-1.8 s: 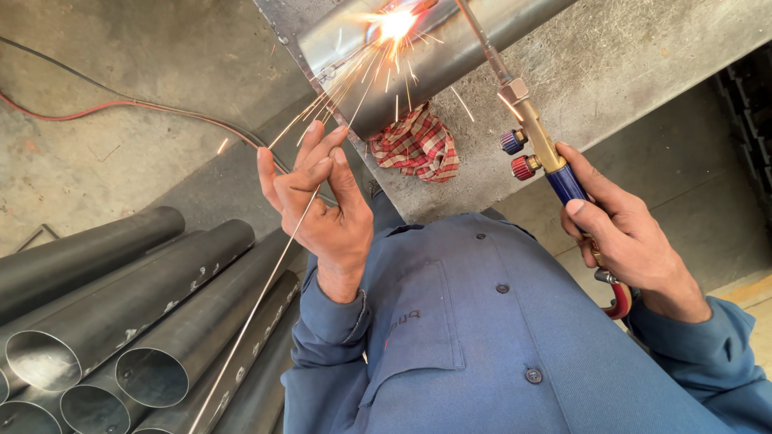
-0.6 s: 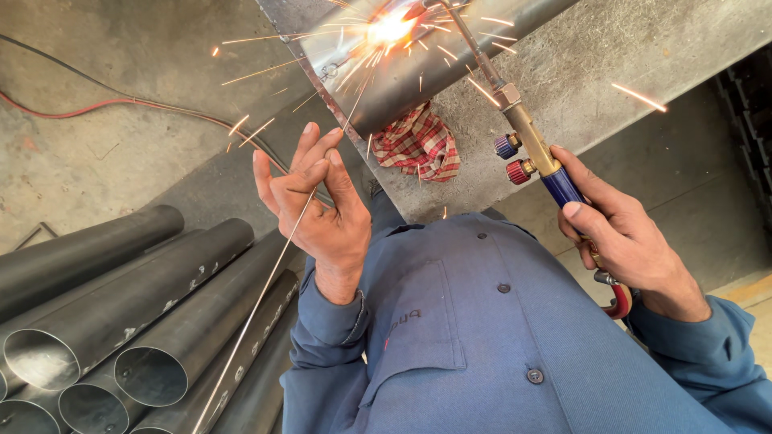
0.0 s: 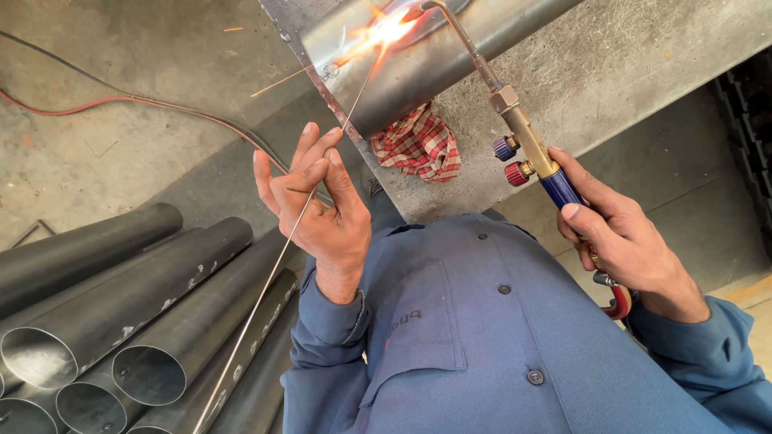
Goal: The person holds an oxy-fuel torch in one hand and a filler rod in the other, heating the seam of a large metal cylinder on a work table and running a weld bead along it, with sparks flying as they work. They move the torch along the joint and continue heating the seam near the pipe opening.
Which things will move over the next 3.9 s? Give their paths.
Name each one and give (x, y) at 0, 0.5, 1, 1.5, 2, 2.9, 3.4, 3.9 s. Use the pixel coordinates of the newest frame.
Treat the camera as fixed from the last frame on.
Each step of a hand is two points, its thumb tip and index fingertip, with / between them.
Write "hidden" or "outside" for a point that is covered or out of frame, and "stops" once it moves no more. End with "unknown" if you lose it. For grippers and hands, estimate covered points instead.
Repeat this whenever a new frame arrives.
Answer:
left hand: (329, 152)/(318, 168) (332, 150)/(320, 167) (334, 142)/(325, 160) (333, 145)/(322, 161) (332, 143)/(322, 161) (337, 140)/(327, 154) (334, 142)/(325, 156) (327, 141)/(318, 157)

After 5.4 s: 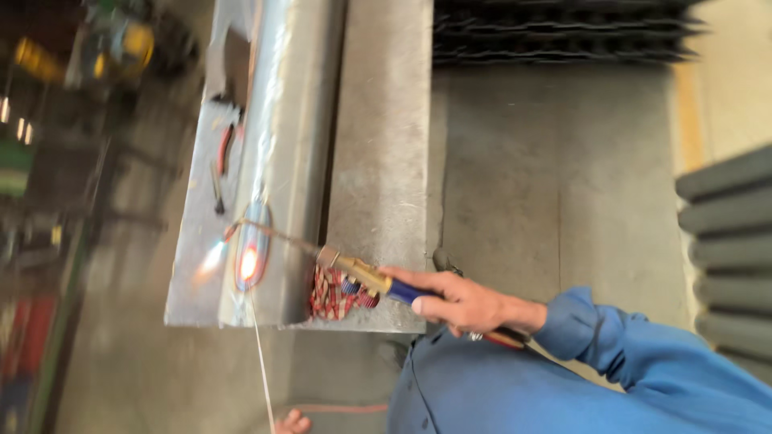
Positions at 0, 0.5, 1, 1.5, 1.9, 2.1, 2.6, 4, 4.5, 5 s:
oxy-fuel torch with blue handle: (365, 276) (362, 310) (356, 301) (385, 249) (382, 250) (381, 250) (382, 256) (382, 261) stops
thin metal filler rod: (264, 380) (263, 370) (265, 394) outside outside outside outside stops
left hand: (298, 412)/(300, 409) (277, 414)/(277, 403) outside/(273, 428) outside outside outside outside outside outside outside
right hand: (422, 304)/(385, 264) (409, 361)/(384, 306) (405, 347)/(379, 293) (447, 277)/(409, 245) (442, 274)/(406, 243) (438, 279)/(404, 245) (432, 285)/(402, 252) (437, 290)/(403, 256) stops

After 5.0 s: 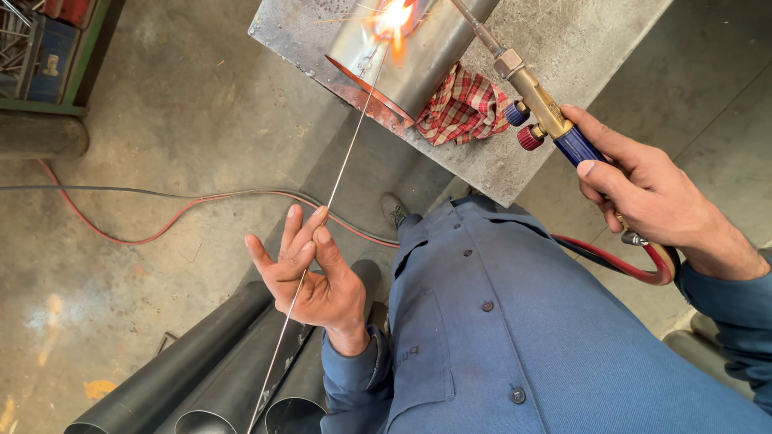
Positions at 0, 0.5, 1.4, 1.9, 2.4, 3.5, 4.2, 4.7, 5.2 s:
left hand: (320, 230)/(306, 246) (320, 231)/(305, 247) (319, 228)/(304, 244) (309, 239)/(299, 262) (315, 234)/(303, 256) (314, 233)/(303, 253) unknown

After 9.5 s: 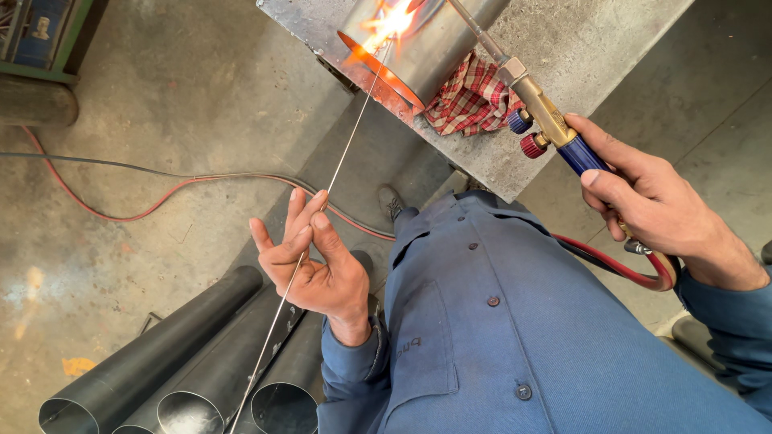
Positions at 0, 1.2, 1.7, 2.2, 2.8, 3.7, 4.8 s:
thin metal filler rod: (308, 236) (309, 237) (308, 237) (303, 242) (306, 242) (307, 244) (296, 254)

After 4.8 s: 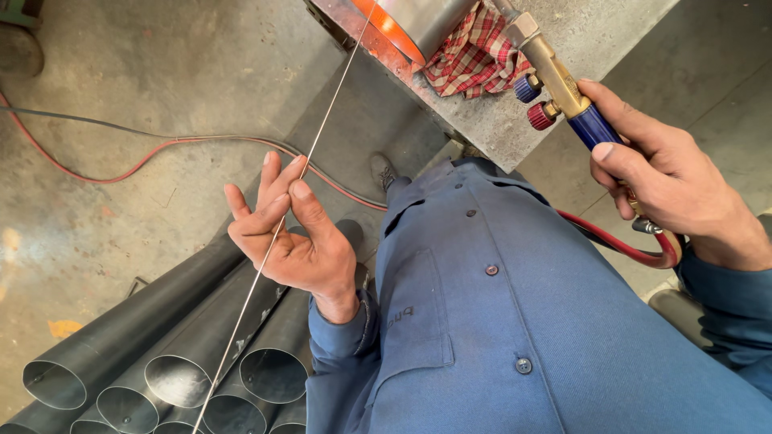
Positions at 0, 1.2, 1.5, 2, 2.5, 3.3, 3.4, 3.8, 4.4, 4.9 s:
left hand: (297, 180)/(288, 201) (305, 174)/(297, 191) (304, 173)/(297, 189) (307, 171)/(297, 187) (308, 166)/(298, 182) (307, 169)/(297, 185) (303, 171)/(294, 187) (302, 180)/(295, 197) (304, 175)/(296, 193) (301, 171)/(295, 191)

